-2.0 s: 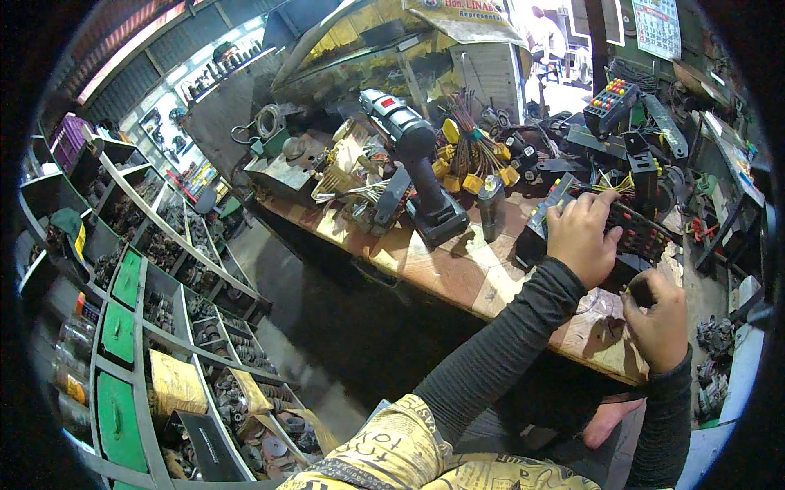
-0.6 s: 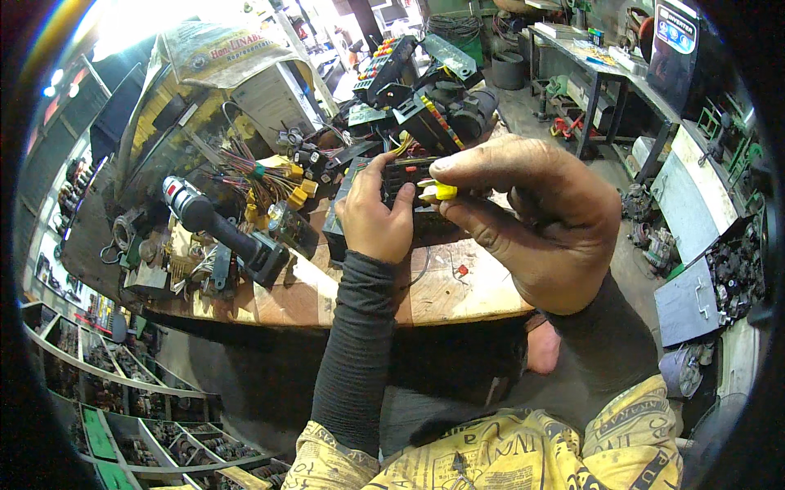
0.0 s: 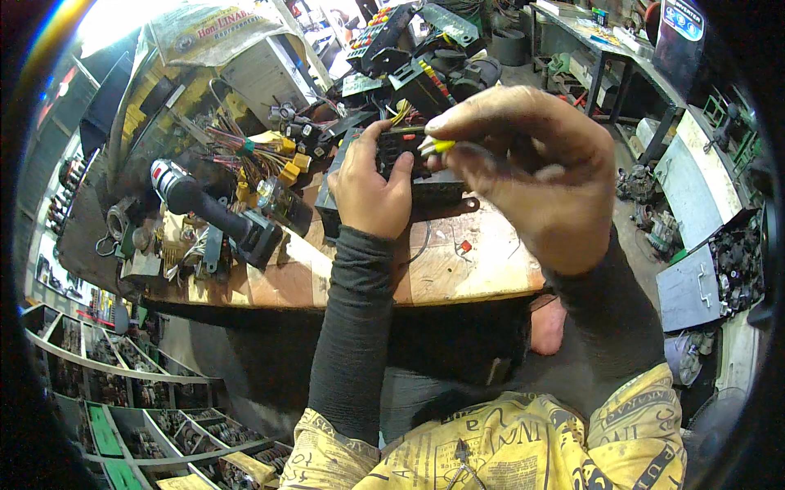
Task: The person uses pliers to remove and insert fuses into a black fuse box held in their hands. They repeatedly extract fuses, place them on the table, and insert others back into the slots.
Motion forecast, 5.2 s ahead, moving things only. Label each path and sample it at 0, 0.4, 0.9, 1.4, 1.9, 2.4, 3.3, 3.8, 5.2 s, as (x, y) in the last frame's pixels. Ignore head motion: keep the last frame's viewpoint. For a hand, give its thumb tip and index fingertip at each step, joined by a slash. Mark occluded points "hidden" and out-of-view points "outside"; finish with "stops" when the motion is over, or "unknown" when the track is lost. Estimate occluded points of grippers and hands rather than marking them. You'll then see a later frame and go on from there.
large black fuse box: (417, 154) (417, 152) (415, 154) (416, 148) (412, 145) (416, 143) (435, 150) (431, 148) (436, 144)
yellow blade fuse: (442, 146) (421, 139) hidden hidden hidden hidden hidden hidden hidden
red blade fuse: (466, 246) (466, 246) (466, 246) (466, 246) (466, 246) (466, 246) (474, 231) (534, 208) hidden
right hand: (454, 168)/(438, 132) (434, 147)/(423, 130) (424, 151)/(421, 143) (422, 137)/(407, 113) (422, 140)/(399, 120) (416, 136)/(394, 118) (484, 240)/(474, 224) (531, 239)/(538, 187) (437, 151)/(418, 125)

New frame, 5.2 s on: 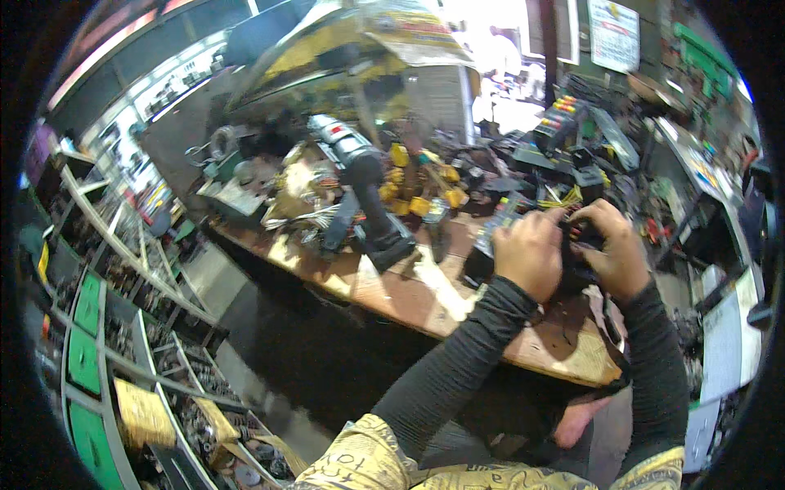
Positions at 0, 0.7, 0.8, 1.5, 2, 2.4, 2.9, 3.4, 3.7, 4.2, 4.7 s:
large black fuse box: (577, 239) (573, 233) (573, 230) (567, 232) (590, 253) stops
narrow black fuse box with yellow stripe: (491, 238) (491, 238) (491, 238) (491, 238) (491, 238) (492, 224) (498, 233) (528, 304) (526, 314) (516, 313) (516, 313)
needle-nose pliers: (608, 316) (608, 316) (608, 316) (608, 316) (608, 316) (606, 305) (625, 323) (617, 340) (614, 342) (603, 341) (585, 311)
left hand: (550, 233)/(555, 210) (548, 227)/(554, 205) (549, 227)/(554, 204) (544, 225)/(553, 203) (496, 236)/(484, 203) (482, 243)/(464, 217) (499, 231)/(471, 215) (517, 327)/(488, 294) (493, 343)/(490, 285) (478, 309)/(518, 262) (482, 329)/(501, 279)
right hand: (579, 246)/(577, 220) (570, 245)/(566, 211) (569, 245)/(566, 211) (566, 238)/(558, 204) (594, 320)/(607, 288) (593, 326)/(611, 292) (624, 338)/(635, 306) (613, 363)/(619, 345) (609, 364)/(616, 346) (597, 361)/(605, 347) (583, 331)/(590, 317)

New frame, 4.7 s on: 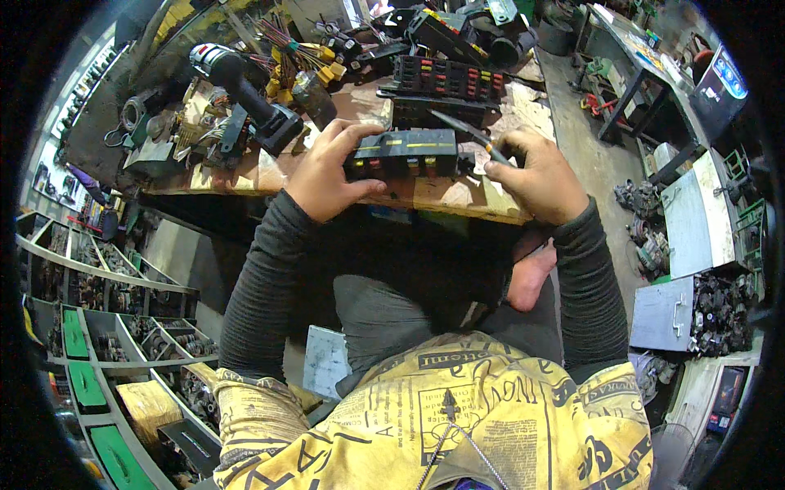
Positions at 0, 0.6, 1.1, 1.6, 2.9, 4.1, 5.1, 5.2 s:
narrow black fuse box with yellow stripe: (402, 154) (448, 149) (460, 147) (464, 152) (456, 143) stops
needle-nose pliers: (486, 145) (526, 237) (515, 221) (519, 221) (528, 269) (507, 202) (498, 199) (499, 199)
red blade fuse: hidden (482, 158) (481, 159) (485, 162) (498, 208) (505, 171) stops
red blade fuse: hidden (481, 154) (480, 153) hidden hidden (464, 145) (475, 143) (475, 144)
left hand: (378, 183)/(381, 126) (420, 178)/(424, 137) (439, 141)/(456, 121) (468, 129)/(503, 130) (477, 127)/(491, 121) (467, 118)/(490, 114) (470, 129)/(491, 124) (471, 129)/(490, 125)
right hand: (488, 165)/(497, 154) (533, 266)/(511, 256) (516, 250)/(497, 239) (518, 246)/(500, 246) (522, 305)/(506, 296) (509, 229)/(484, 233) (495, 226)/(479, 227) (495, 227)/(479, 228)

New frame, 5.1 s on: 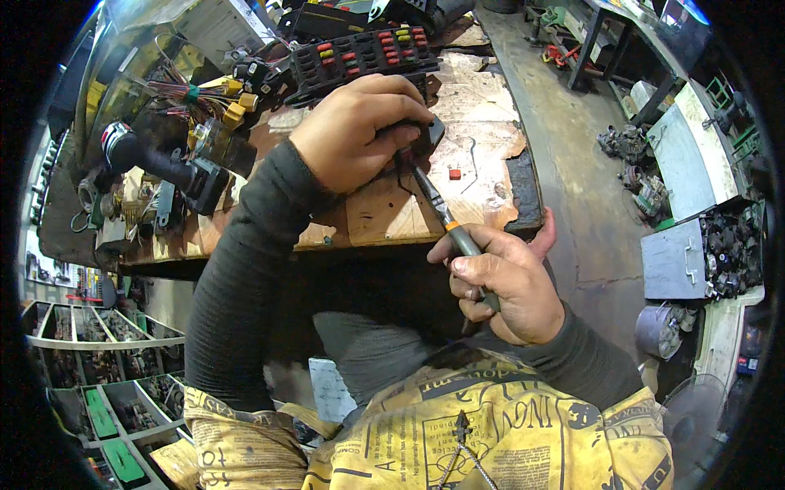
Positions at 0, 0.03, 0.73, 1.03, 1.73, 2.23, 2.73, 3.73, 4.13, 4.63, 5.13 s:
narrow black fuse box with yellow stripe: (390, 147) (389, 149) (369, 140) (369, 141) (372, 146) (378, 151) (382, 155) (369, 149) (368, 149) (371, 152) (354, 132)
needle-nose pliers: (449, 222) (450, 222) (501, 252) (482, 220) (429, 212) (427, 216) (435, 228) (435, 220) (432, 215) (425, 219) (492, 252)
red blade fuse: (406, 152) (406, 152) (458, 178) (443, 144) (433, 143) stops
red blade fuse: hidden hidden hidden (385, 133) hidden hidden hidden (388, 146) (387, 149) (391, 148) (456, 168)
left hand: (402, 130)/(426, 117) (402, 130)/(426, 118) (381, 110)/(399, 99) (383, 113)/(400, 100) (384, 121)/(410, 107) (391, 126)/(411, 113) (395, 129)/(412, 119) (379, 125)/(404, 110) (387, 128)/(406, 114) (388, 125)/(408, 113) (366, 99)/(381, 89)
right hand: (453, 256)/(436, 256) (453, 257)/(436, 257) (518, 295)/(485, 287) (498, 254)/(463, 255) (429, 243)/(416, 249) (427, 254)/(414, 258) (438, 273)/(423, 270) (440, 261)/(421, 261) (441, 256)/(419, 257) (424, 271)/(417, 257) (483, 316)/(486, 298)

